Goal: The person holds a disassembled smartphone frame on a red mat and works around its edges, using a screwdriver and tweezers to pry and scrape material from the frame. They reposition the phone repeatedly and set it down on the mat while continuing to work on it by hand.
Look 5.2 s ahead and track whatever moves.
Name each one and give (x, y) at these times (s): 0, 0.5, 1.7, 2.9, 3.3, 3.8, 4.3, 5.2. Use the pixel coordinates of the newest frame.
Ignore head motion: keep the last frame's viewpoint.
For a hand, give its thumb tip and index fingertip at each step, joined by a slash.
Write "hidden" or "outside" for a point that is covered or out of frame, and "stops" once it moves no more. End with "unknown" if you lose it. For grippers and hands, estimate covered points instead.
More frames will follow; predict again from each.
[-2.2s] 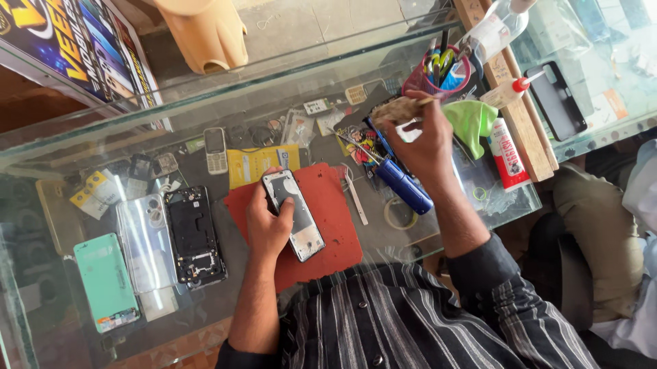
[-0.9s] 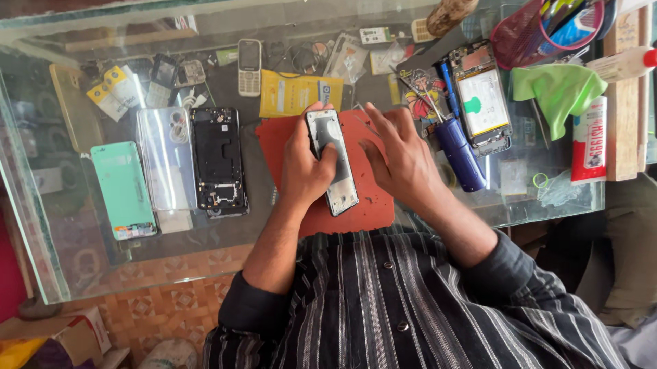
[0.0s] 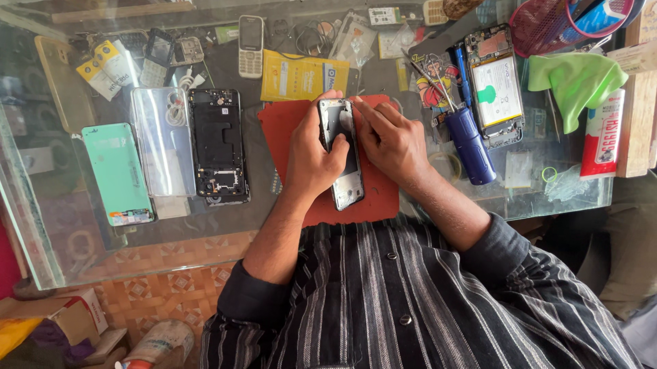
left hand: (337, 137)/(334, 92) (337, 137)/(334, 93) (338, 136)/(330, 91) (337, 138)/(326, 94) (337, 139)/(327, 95) (336, 139)/(326, 95) (334, 140)/(326, 95) (353, 158)/(317, 89)
right hand: (366, 121)/(357, 99) (368, 124)/(357, 98) (369, 147)/(360, 121) (372, 152)/(362, 125) (369, 152)/(359, 124) (373, 149)/(362, 126) (370, 146)/(370, 139) (366, 146)/(364, 138)

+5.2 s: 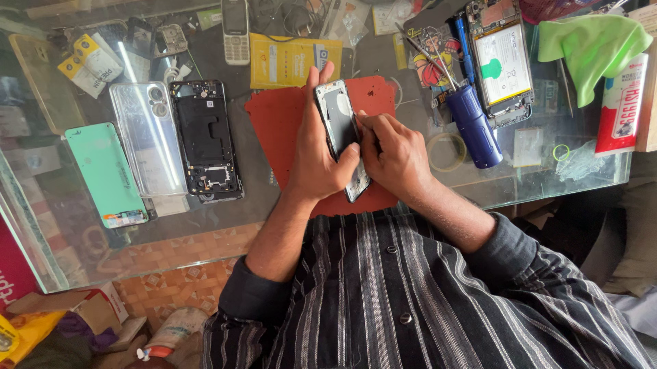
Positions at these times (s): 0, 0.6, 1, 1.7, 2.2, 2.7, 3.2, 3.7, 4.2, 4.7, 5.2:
metal tweezers: (360, 123) (351, 90) (350, 88) (355, 107) (355, 113) (357, 114) (358, 115) (360, 117) (360, 122) (362, 131) (363, 139)
left hand: (352, 144)/(309, 72) (339, 141)/(319, 72) (342, 142)/(323, 72) (340, 140)/(321, 71) (337, 139)/(320, 70) (339, 139)/(322, 72) (340, 140)/(323, 73) (339, 139)/(323, 71) (340, 139)/(321, 72) stops
right hand: (365, 130)/(364, 121) (361, 105)/(356, 95) (361, 108)/(356, 95) (365, 122)/(356, 105) (365, 129)/(355, 107) (363, 123)/(353, 100) (360, 116)/(353, 96) (370, 131)/(361, 115) (372, 138)/(364, 125) (375, 146)/(363, 127) (377, 154)/(364, 136)

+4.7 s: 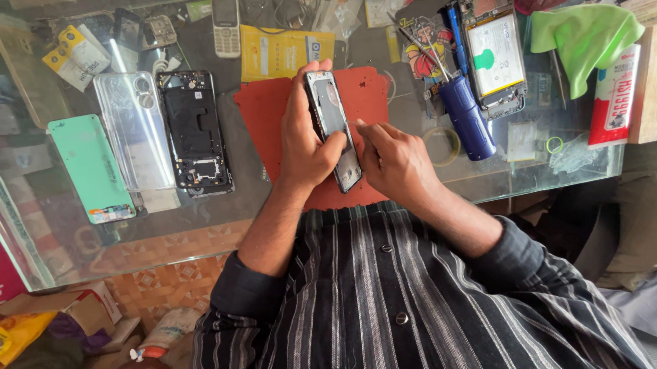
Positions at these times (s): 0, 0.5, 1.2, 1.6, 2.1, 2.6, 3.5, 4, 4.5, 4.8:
metal tweezers: (355, 125) (357, 132) (359, 143) (359, 145) stops
right hand: (368, 140)/(357, 121) (370, 148)/(357, 129) (374, 161)/(363, 144) (374, 164)/(364, 147) (373, 166)/(370, 157) (375, 165)/(370, 154) (374, 166)/(370, 156) (376, 165)/(370, 154) (376, 167)/(366, 151) (372, 170)/(363, 149)

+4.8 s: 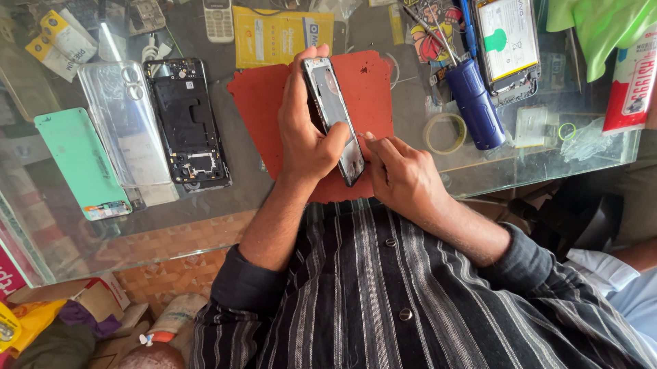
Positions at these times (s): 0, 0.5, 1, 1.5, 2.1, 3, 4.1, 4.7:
metal tweezers: (362, 136) (361, 134) (359, 130) (356, 118) hidden hidden (342, 66) hidden
right hand: (376, 158)/(366, 137) (373, 152)/(365, 133) (372, 147)/(366, 132) (369, 139)/(361, 118) (362, 114)/(352, 96) (345, 83)/(347, 74) (351, 84)/(346, 73) (353, 85)/(349, 75)

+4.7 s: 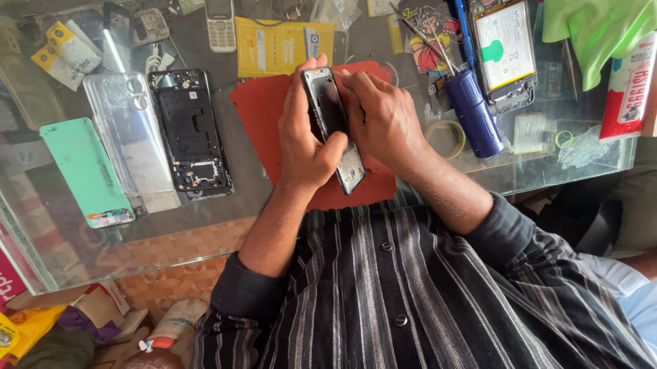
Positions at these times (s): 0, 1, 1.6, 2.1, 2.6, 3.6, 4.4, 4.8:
silver smartphone frame: (334, 130) (331, 129) (328, 127) (323, 125) (318, 124) (326, 126) (323, 139) (325, 138)
metal tweezers: hidden (353, 116) (390, 92) (391, 102) stops
dark blue electric rotary tool: (473, 113) (473, 113) (473, 113) (473, 113) (444, 103) (461, 125) stops
small light blue screwdriver: hidden hidden hidden hidden hidden hidden (356, 107) (331, 89)
left hand: (332, 132)/(310, 61) (329, 133)/(308, 61) (331, 123)/(302, 57) (318, 108)/(295, 56) (312, 108)/(292, 56) (317, 101)/(301, 60) (313, 99)/(302, 79) (316, 96)/(309, 83)
right hand: (353, 93)/(349, 84) (369, 132)/(361, 118) (394, 114)/(394, 84) (410, 122)/(410, 103) (433, 113)/(449, 79) outside (358, 114)/(357, 90) (350, 105)/(336, 85)

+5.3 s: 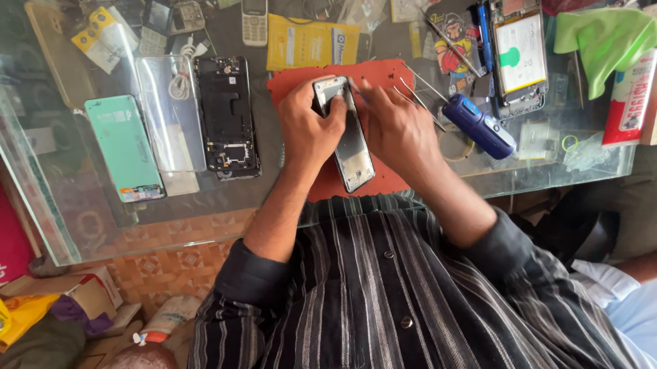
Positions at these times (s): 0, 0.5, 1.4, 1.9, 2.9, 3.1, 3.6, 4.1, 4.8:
small light blue screwdriver: (356, 89) (351, 83) (366, 132) (365, 137) (374, 164) (368, 148) (366, 142) (365, 126) (364, 128)
right hand: (373, 113)/(365, 92) (371, 105)/(357, 82) (381, 143)/(368, 122) (378, 154)/(372, 129) (390, 184)/(379, 153) (387, 183)/(380, 154) (382, 166)/(374, 134) (380, 154)/(375, 130) (379, 147)/(373, 117)

